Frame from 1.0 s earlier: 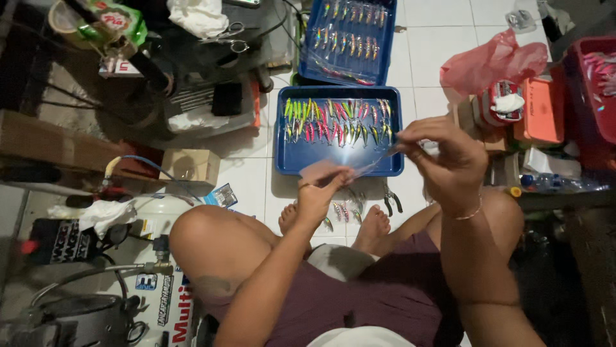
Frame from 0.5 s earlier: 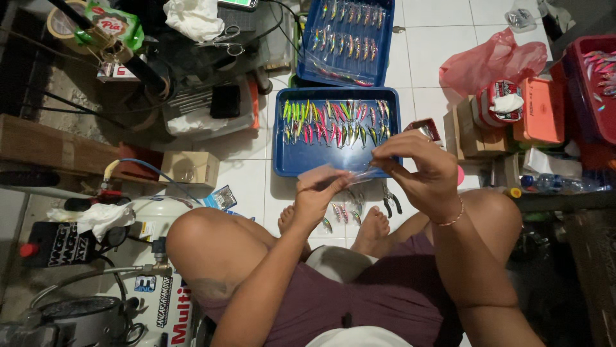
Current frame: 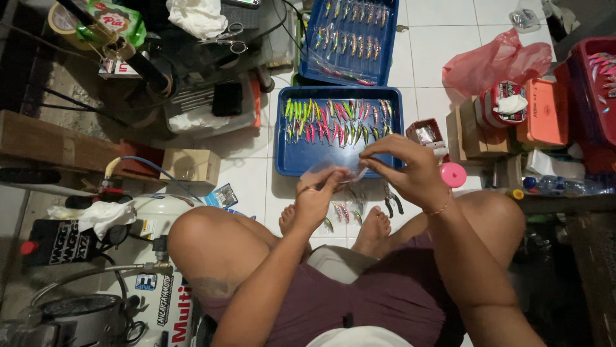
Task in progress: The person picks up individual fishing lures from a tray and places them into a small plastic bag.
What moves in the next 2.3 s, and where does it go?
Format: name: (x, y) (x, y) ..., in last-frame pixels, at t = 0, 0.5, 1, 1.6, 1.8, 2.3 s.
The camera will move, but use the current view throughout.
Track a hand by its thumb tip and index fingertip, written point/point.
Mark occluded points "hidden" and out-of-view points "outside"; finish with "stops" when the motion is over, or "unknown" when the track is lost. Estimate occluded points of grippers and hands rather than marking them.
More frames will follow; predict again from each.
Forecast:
small clear plastic bag: (325, 173) (313, 168) (310, 165) (303, 160) (269, 157) (261, 168)
dark green fishing lure: (361, 165) (347, 168) (346, 167) (345, 169) (342, 182) hidden
left hand: (345, 171)/(350, 169) (330, 167)/(336, 168) (328, 166)/(333, 166) (324, 165)/(327, 167) (284, 157)/(293, 151) (276, 158)/(278, 153)
right hand: (367, 161)/(362, 156) (357, 170)/(352, 153) (357, 169)/(348, 151) (361, 159)/(348, 150) (348, 186)/(341, 184) (344, 213)/(344, 214)

